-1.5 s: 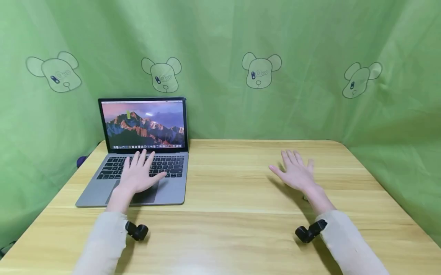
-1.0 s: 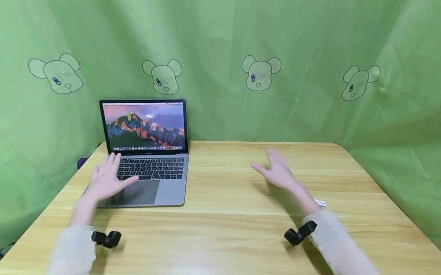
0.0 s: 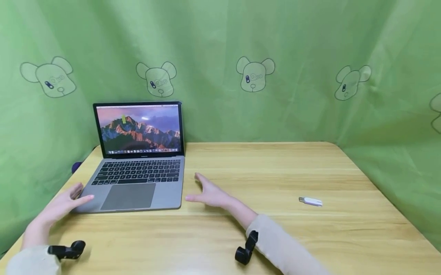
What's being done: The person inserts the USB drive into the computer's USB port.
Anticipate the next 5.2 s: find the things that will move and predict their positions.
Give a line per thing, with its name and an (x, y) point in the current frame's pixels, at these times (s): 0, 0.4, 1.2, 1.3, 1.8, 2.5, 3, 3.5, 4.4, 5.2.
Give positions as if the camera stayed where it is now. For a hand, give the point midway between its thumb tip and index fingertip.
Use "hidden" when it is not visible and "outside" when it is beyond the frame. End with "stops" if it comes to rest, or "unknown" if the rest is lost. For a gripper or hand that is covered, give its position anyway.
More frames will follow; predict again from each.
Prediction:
right hand: (203, 182) (194, 190) (186, 191) (185, 192) (184, 191) (186, 190) (188, 191) stops

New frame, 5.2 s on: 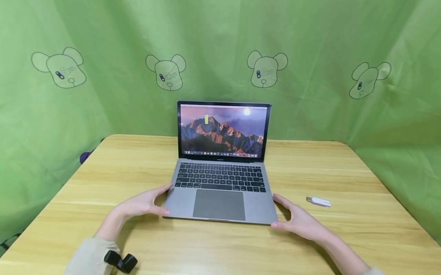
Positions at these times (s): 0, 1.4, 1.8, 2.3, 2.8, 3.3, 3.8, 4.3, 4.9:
white USB drive: (318, 201) (318, 201) (318, 201) (317, 200) (312, 198) (300, 188) (283, 177) (278, 175) (276, 175)
right hand: (282, 206) (325, 188) (328, 198) (325, 202) (321, 199) (309, 189) (294, 178) (289, 175) (287, 175)

